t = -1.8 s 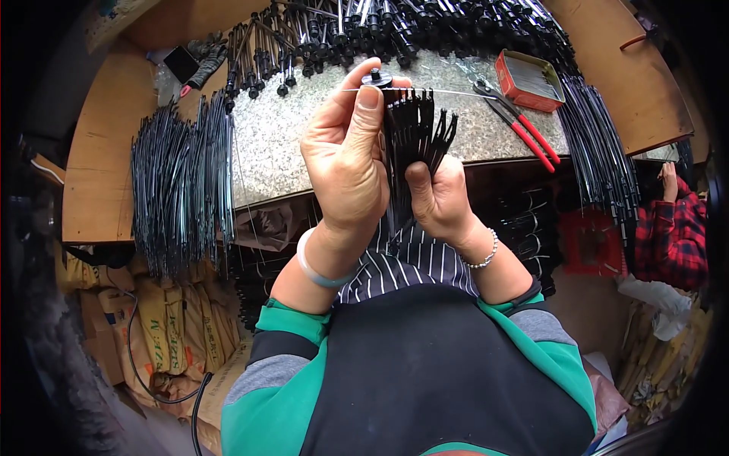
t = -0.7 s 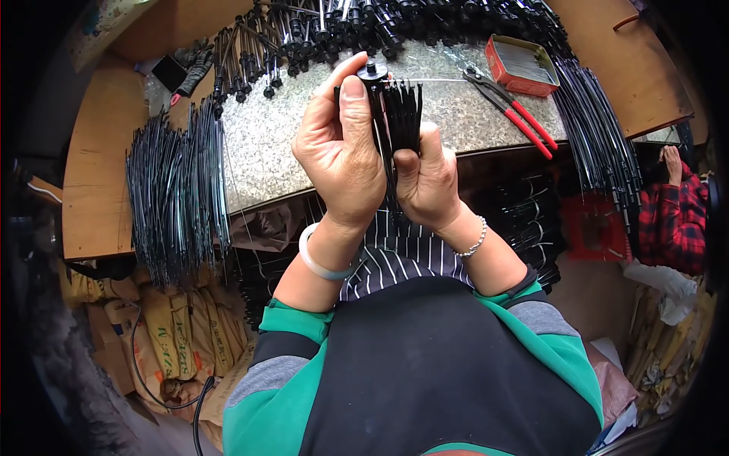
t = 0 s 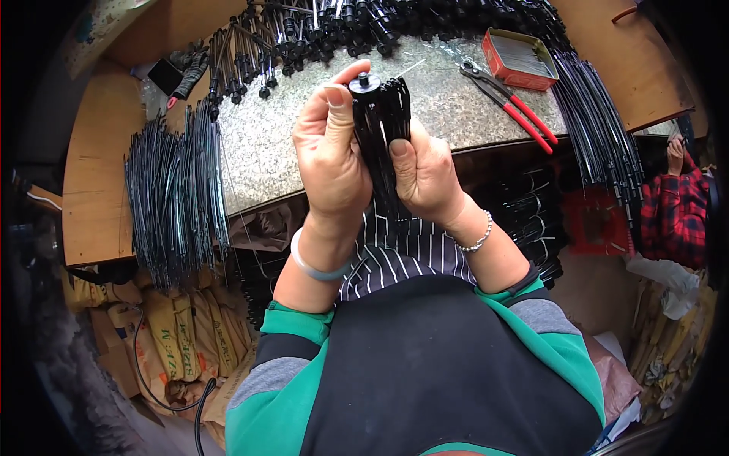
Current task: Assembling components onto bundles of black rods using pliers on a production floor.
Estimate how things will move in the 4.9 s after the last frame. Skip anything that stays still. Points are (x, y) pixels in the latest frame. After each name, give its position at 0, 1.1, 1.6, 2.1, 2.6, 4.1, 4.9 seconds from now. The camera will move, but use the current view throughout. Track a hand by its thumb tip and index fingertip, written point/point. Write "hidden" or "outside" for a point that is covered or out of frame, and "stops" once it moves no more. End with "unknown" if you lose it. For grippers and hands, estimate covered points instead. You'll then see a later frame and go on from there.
black umbrella frame (shaft with ribs): (384, 137) (393, 146) (396, 147) (363, 148) (362, 180) (267, 162) (279, 130)
red-handled pliers: (508, 104) (508, 104) (508, 104) (508, 104) (508, 104) (485, 95) (372, 116)
left hand: (332, 87)/(362, 61) (353, 104)/(362, 66) (335, 95)/(381, 65) (286, 100)/(368, 56) (411, 163)/(401, 127) (300, 134)/(308, 124) (310, 109)/(313, 95)
right hand: (386, 139)/(378, 124) (407, 138)/(406, 122) (414, 137)/(409, 128) (390, 175)/(379, 141) (379, 196)/(407, 151) (499, 133)/(510, 124) (439, 154)/(455, 129)

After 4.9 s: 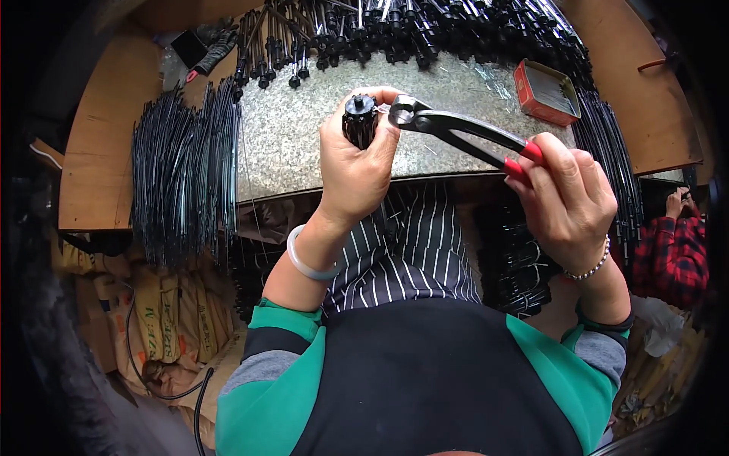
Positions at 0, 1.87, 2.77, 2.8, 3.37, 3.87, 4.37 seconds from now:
black umbrella frame (shaft with ribs): (360, 123) (371, 151) (383, 151) (383, 151) (414, 150) (419, 156) (569, 57)
red-handled pliers: (473, 136) (461, 209) (453, 181) (453, 179) (484, 162) (525, 123) (525, 123)
left hand: (400, 111)/(401, 96) (420, 145)/(428, 127) (430, 147)/(437, 130) (430, 146)/(438, 130) (449, 148)/(456, 119) (242, 100)/(280, 65) (292, 332)/(284, 330)
right hand: (513, 181)/(533, 164) (501, 283)/(488, 255) (492, 230)/(491, 157) (495, 228)/(487, 160) (531, 197)/(544, 176) (436, 215)/(475, 111) (536, 66)/(525, 53)

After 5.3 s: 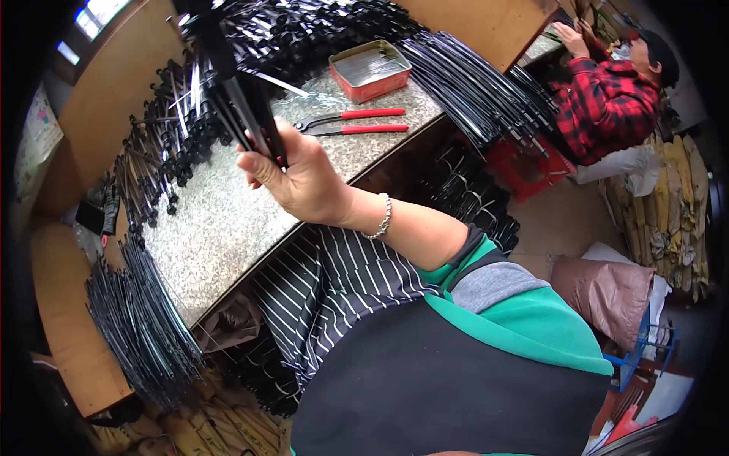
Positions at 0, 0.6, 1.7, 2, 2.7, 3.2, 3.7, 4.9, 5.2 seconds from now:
black umbrella frame (shaft with ribs): (241, 97) (218, 112) (108, 186) (91, 188) (115, 172) (110, 186) (107, 174) (122, 173) (112, 172)
left hand: (300, 389)/(296, 387) (288, 420)/(286, 418) (90, 192)/(64, 157) (79, 179)/(51, 127) (111, 189)/(78, 145) (89, 192)/(75, 159) (85, 196)/(77, 159) (120, 167)/(87, 159) (90, 188)/(49, 172)
right hand: (242, 163)/(245, 148) (209, 178)/(209, 161) (155, 203)/(149, 156) (129, 190)/(110, 132) (155, 193)/(156, 161) (151, 191)/(159, 168) (163, 197)/(151, 164) (179, 197)/(146, 162) (167, 210)/(156, 166)

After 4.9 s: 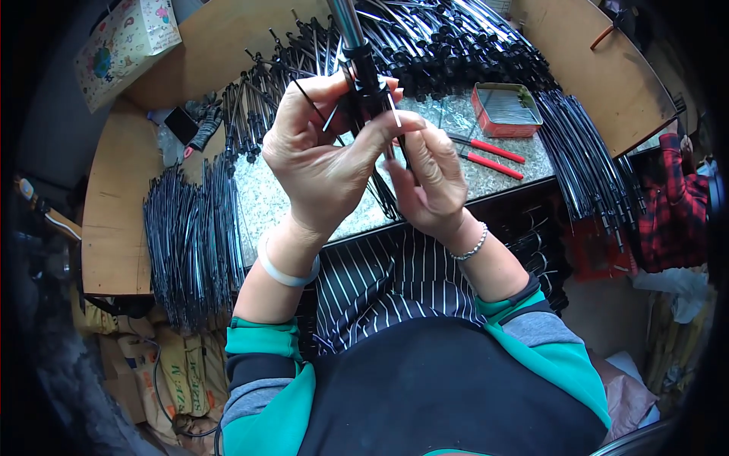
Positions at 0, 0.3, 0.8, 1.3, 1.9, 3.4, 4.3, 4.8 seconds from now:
black umbrella frame (shaft with ribs): (374, 114) (379, 110) (340, 160) (354, 161) (359, 149) (301, 167) (366, 242) (309, 234)
red-handled pliers: (476, 150) (476, 150) (476, 150) (476, 150) (476, 150) (476, 150) (476, 150) (439, 165)
left hand: (394, 112)/(359, 83) (399, 117)/(345, 66) (334, 166)/(311, 81) (354, 157)/(348, 103) (350, 138)/(342, 69) (336, 156)/(294, 91) (380, 233)/(376, 207) (332, 225)/(340, 209)
right hand: (395, 158)/(404, 121) (381, 163)/(393, 125) (360, 181)/(336, 155) (368, 192)/(368, 161) (368, 188)/(371, 167) (356, 217)/(382, 182) (391, 242)/(396, 256) (451, 181)/(454, 170)

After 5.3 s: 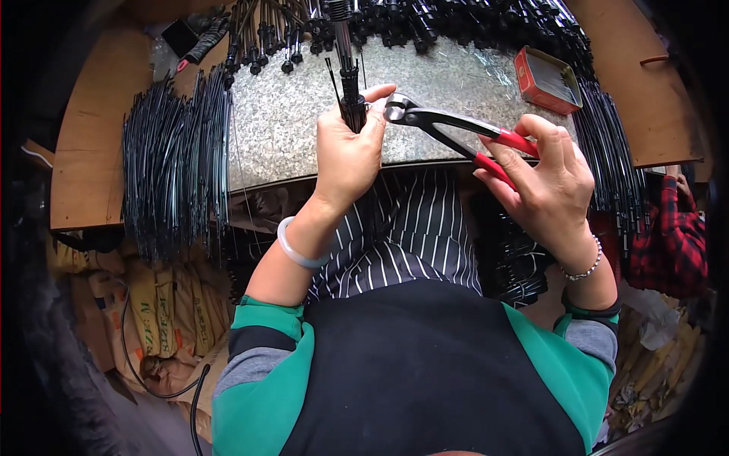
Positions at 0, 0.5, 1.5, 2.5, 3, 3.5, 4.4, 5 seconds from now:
black umbrella frame (shaft with ribs): (353, 108) (362, 123) (376, 128) (420, 130) (521, 213) (633, 133) hidden hidden
red-handled pliers: (465, 137) (452, 188) (457, 177) (482, 169) (525, 138) stops
bunch of thin black ribs: hidden hidden hidden hidden hidden hidden (113, 99) (411, 16)
left hand: (384, 103)/(393, 90) (399, 114)/(410, 99) (420, 125)/(420, 102) (439, 133)/(452, 112) (561, 239)/(594, 216) (196, 135)/(176, 128) (124, 124)/(121, 127) (383, 134)/(363, 91)
right hand: (494, 172)/(497, 140) (487, 253)/(482, 223) (473, 219)/(474, 148) (505, 198)/(509, 180) (547, 131)/(507, 129) (631, 153)/(637, 121) (511, 151)/(524, 116) outside

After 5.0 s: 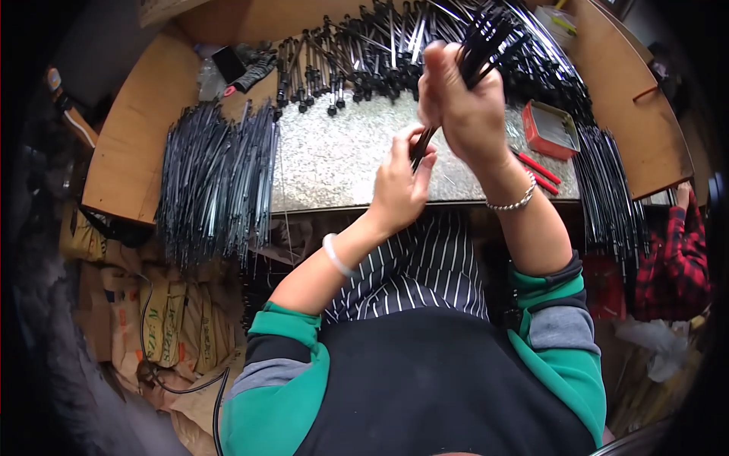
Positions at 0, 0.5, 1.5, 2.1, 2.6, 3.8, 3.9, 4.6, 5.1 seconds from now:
bunch of thin black ribs: (453, 97) (412, 199) (411, 156) (419, 136) (418, 133) (406, 147) (402, 148) (348, 153) (360, 146)
left hand: (430, 158)/(421, 132) (411, 263)/(415, 285) (414, 153)/(366, 87) (405, 94)/(388, 65) (414, 88)/(393, 39) (404, 100)/(396, 73) (401, 104)/(394, 76) (305, 115)/(290, 94) (355, 115)/(325, 76)
right hand: (435, 52)/(427, 75) (462, 159)/(481, 131) (475, 273)/(451, 254) (474, 243)/(458, 226) (470, 230)/(455, 223) (466, 208)/(439, 205) (469, 210)/(432, 207) (463, 185)/(437, 181) (419, 197)/(393, 194)

